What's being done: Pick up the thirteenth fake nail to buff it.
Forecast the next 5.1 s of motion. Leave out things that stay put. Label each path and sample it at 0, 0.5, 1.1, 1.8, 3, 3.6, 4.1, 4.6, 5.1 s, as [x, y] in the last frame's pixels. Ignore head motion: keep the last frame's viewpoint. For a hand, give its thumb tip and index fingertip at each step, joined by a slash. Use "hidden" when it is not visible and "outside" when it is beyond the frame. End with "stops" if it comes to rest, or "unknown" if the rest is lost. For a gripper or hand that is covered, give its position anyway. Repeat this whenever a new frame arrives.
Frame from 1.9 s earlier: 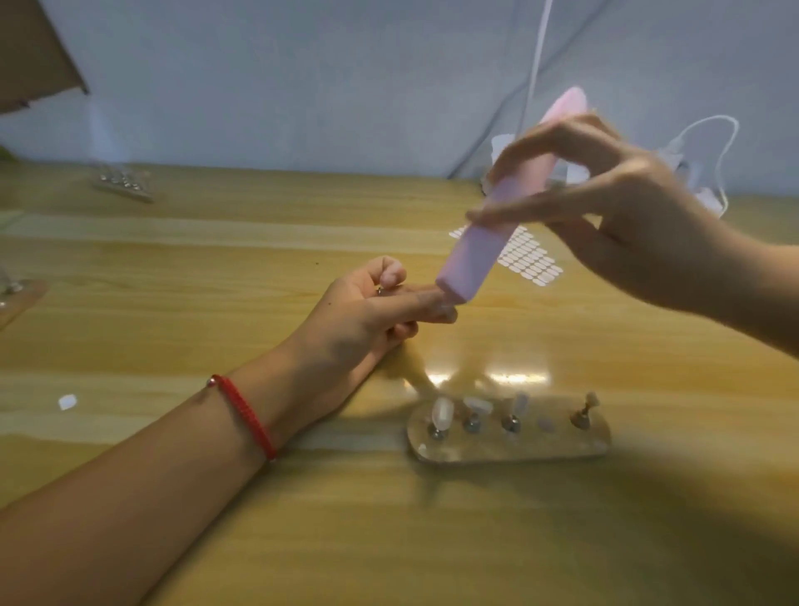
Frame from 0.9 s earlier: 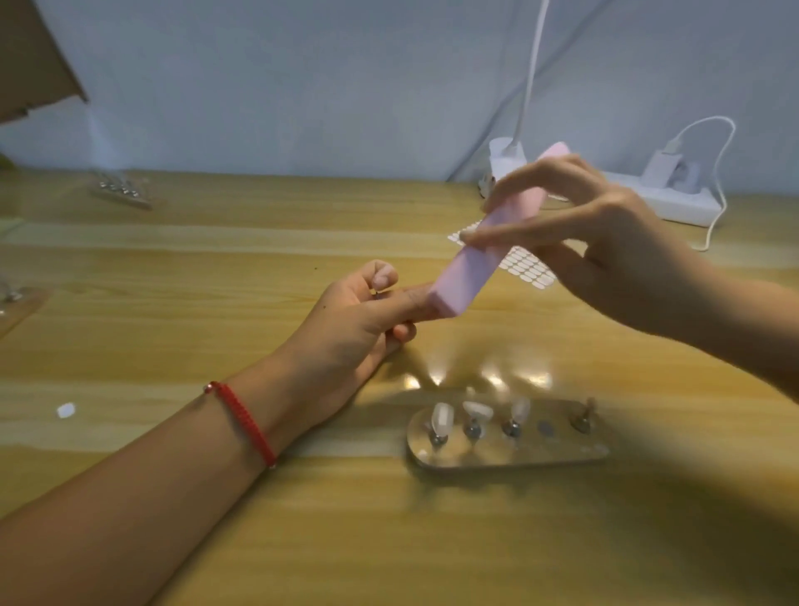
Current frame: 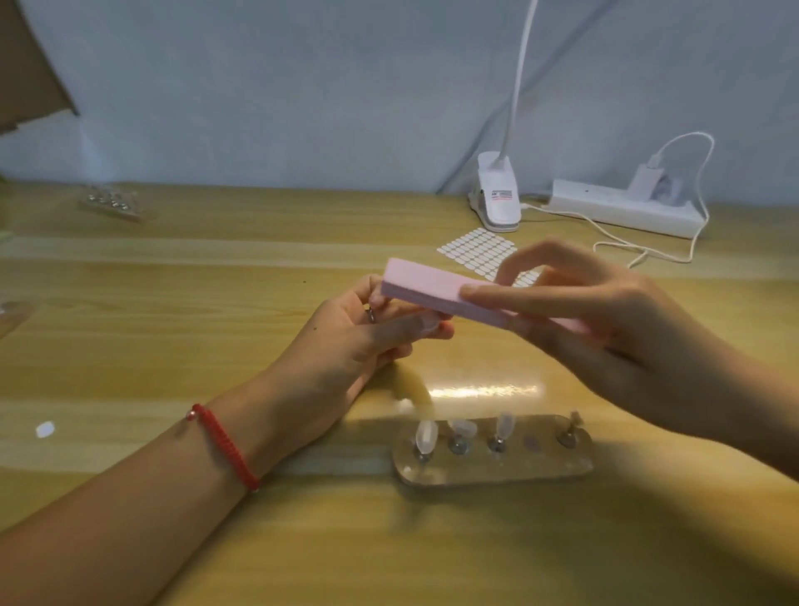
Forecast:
pink nail buffer block: [493, 304] [536, 316] [522, 318] [497, 310] [538, 324] [535, 329] [549, 325] [524, 328] [536, 331]
fake nail on metal holder: [442, 319] [460, 333] [433, 307] [427, 311] [403, 307] [397, 304] [438, 299] hidden hidden
left hand: [435, 332]/[430, 294] [441, 335]/[393, 310] [418, 305]/[382, 300] [423, 307]/[380, 298] [398, 304]/[391, 296] [385, 309]/[381, 289] [435, 315]/[390, 283] [432, 343]/[410, 293] [441, 358]/[415, 305]
right hand: [514, 325]/[468, 289] [546, 327]/[489, 299] [541, 338]/[499, 297] [493, 328]/[456, 293] [543, 346]/[510, 306] [547, 350]/[509, 313] [560, 340]/[526, 303] [539, 351]/[514, 301] [547, 345]/[520, 299]

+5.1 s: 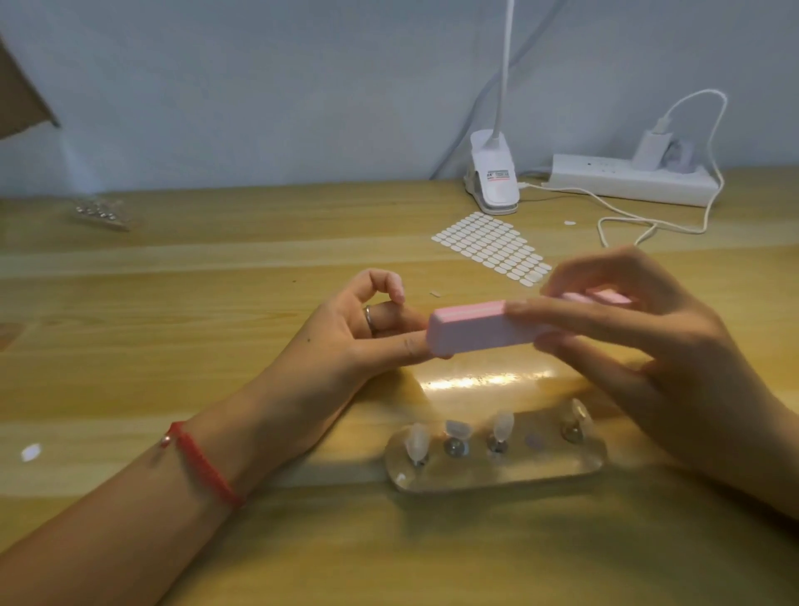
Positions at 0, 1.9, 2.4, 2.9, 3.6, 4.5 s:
pink nail buffer block: [531, 320] hidden hidden hidden [540, 312] [544, 286]
fake nail on metal holder: hidden hidden hidden hidden [435, 306] [427, 280]

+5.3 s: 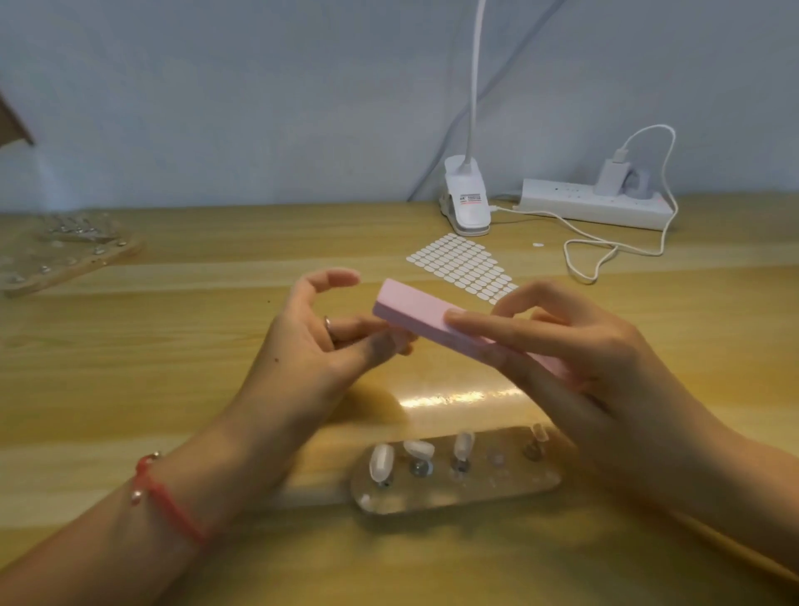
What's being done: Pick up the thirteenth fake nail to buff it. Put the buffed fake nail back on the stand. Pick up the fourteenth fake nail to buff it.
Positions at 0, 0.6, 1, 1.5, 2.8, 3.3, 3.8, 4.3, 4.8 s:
pink nail buffer block: [481, 337] [459, 351] [531, 319] [530, 328] [527, 338] [586, 357] [511, 344] [486, 341] [476, 349]
fake nail on metal holder: [408, 335] [414, 339] [418, 342] [450, 330] [503, 441] stops
small translucent fake nail: [539, 432] [539, 432] [539, 432] [539, 432] [544, 432] [561, 395] [426, 336] hidden hidden
metal nail holder peg: [534, 451] [534, 451] [534, 451] [534, 451] [538, 447] [557, 417] [426, 344] hidden hidden
left hand: [410, 353]/[376, 278] [433, 376]/[404, 305] [428, 368]/[375, 280] [489, 372]/[423, 252] [602, 475]/[585, 372] [584, 400]/[568, 320] [436, 352]/[371, 309] [431, 329]/[352, 307] [435, 344]/[367, 309]
right hand: [489, 348]/[439, 308] [472, 355]/[423, 317] [519, 324]/[481, 297] [507, 335]/[477, 305] [508, 339]/[474, 310] [505, 340]/[476, 332] [493, 354]/[462, 313] [498, 347]/[464, 295] [488, 351]/[458, 298]

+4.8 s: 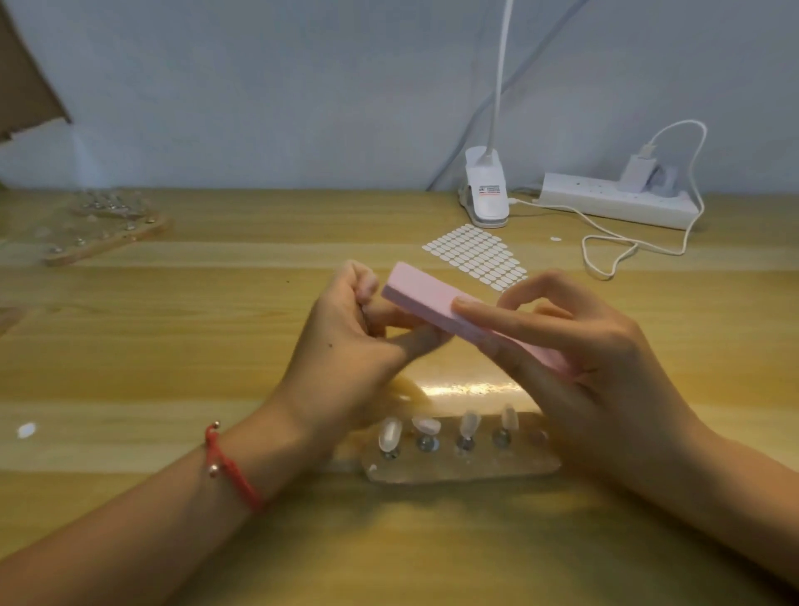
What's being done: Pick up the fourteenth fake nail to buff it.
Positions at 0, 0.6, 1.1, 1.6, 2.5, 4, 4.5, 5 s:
pink nail buffer block: [484, 325] [518, 322] [524, 376] [524, 376] [524, 376] [542, 353] [449, 306] [432, 297]
small translucent fake nail: hidden hidden [348, 312] [369, 310] [413, 306] [407, 290] [396, 289] hidden
metal nail holder peg: hidden [378, 275] [347, 261] [344, 261] [411, 312] [409, 300] hidden hidden
left hand: [446, 327]/[382, 291] [378, 284]/[316, 267] [344, 265]/[291, 261] [345, 268]/[290, 264] [402, 312]/[345, 288] [399, 311]/[347, 280] [391, 302]/[338, 278] [394, 293]/[343, 276]
right hand: [498, 336]/[471, 282] [524, 332]/[488, 303] [422, 292]/[394, 285] [369, 293]/[350, 295] [428, 298]/[448, 265] [532, 369]/[490, 315] [468, 335]/[425, 280] [455, 323]/[416, 266]

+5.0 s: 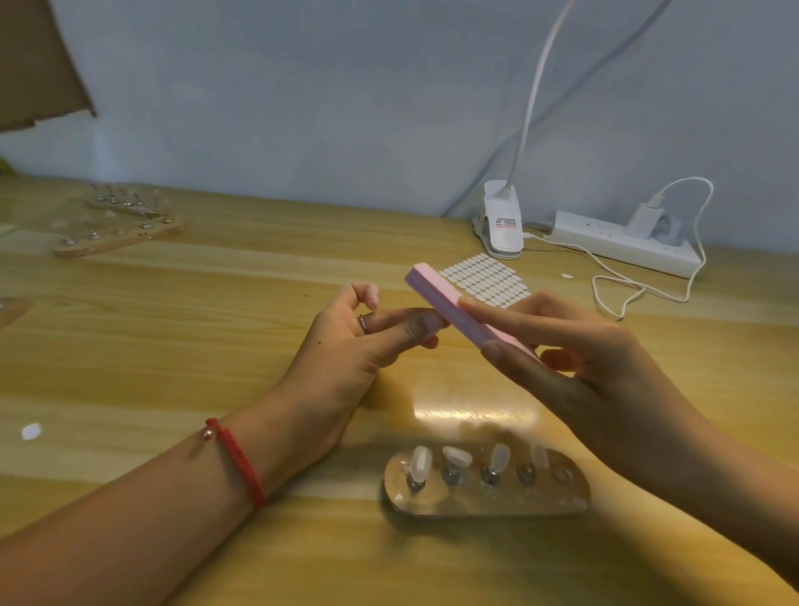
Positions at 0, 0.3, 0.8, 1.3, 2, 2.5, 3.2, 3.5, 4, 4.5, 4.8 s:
pink nail buffer block: [489, 332] [491, 336] [499, 326] [505, 333] [504, 308] [509, 322] [510, 325] [500, 332] [519, 324] [499, 332] [489, 338]
small translucent fake nail: hidden hidden hidden [435, 306] [440, 315] [446, 320] [451, 332] [444, 333] [452, 332] [442, 327] [436, 331]
left hand: [432, 321]/[376, 298] [424, 314]/[361, 287] [441, 333]/[379, 298] [433, 321]/[375, 293] [439, 329]/[385, 292] [439, 334]/[385, 302] [445, 344]/[387, 306] [442, 341]/[385, 315] [445, 342]/[381, 327] [437, 334]/[384, 323] [434, 342]/[389, 316]
right hand: [497, 357]/[460, 297] [496, 359]/[458, 298] [500, 350]/[456, 298] [494, 305]/[465, 253] [436, 327]/[479, 196] [450, 316]/[486, 206] [452, 336]/[488, 216] [451, 350]/[471, 236] [467, 343]/[485, 224] [449, 355]/[463, 235] [447, 359]/[444, 243]

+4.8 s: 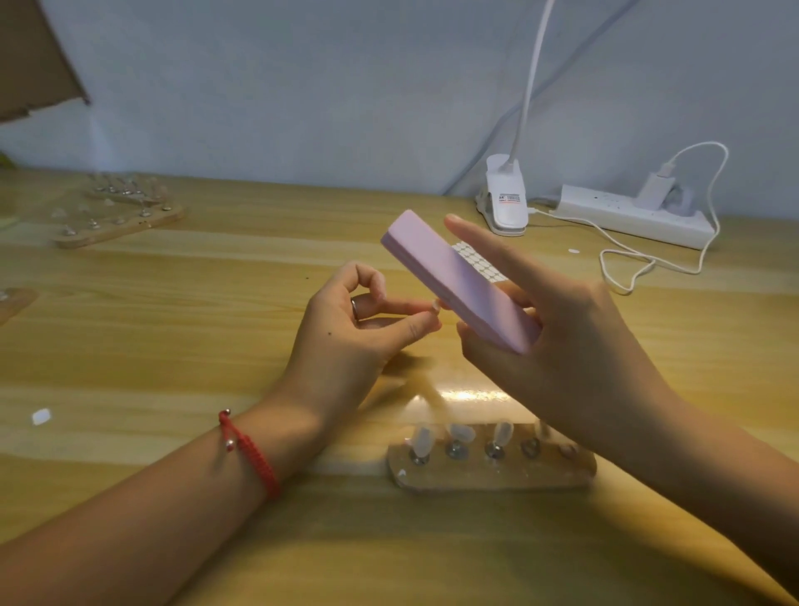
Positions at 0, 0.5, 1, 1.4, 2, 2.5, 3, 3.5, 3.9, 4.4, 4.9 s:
pink nail buffer block: [489, 310] [481, 329] [468, 340] [452, 346] [463, 301] [500, 288] [503, 351] [499, 353] [500, 350] [508, 351] [533, 368]
small translucent fake nail: [436, 306] [434, 339] [430, 340] [428, 341] [424, 343] [427, 343] hidden hidden hidden hidden [435, 347]
metal nail holder peg: [436, 314] [430, 345] [429, 347] [427, 349] [425, 352] [426, 354] hidden hidden hidden hidden hidden
left hand: [435, 319]/[389, 294] [428, 349]/[395, 306] [430, 347]/[395, 313] [433, 349]/[393, 312] [428, 359]/[380, 323] [431, 361]/[370, 320] [436, 362]/[372, 313] [438, 360]/[375, 315] [439, 358]/[374, 315] [440, 361]/[376, 316] [445, 363]/[377, 319]
right hand: [449, 336]/[442, 214] [460, 358]/[424, 240] [454, 358]/[396, 261] [446, 358]/[370, 282] [424, 346]/[396, 253] [439, 321]/[435, 218] [479, 366]/[421, 330] [477, 373]/[418, 339] [472, 363]/[425, 337] [486, 368]/[433, 333] [506, 372]/[457, 350]

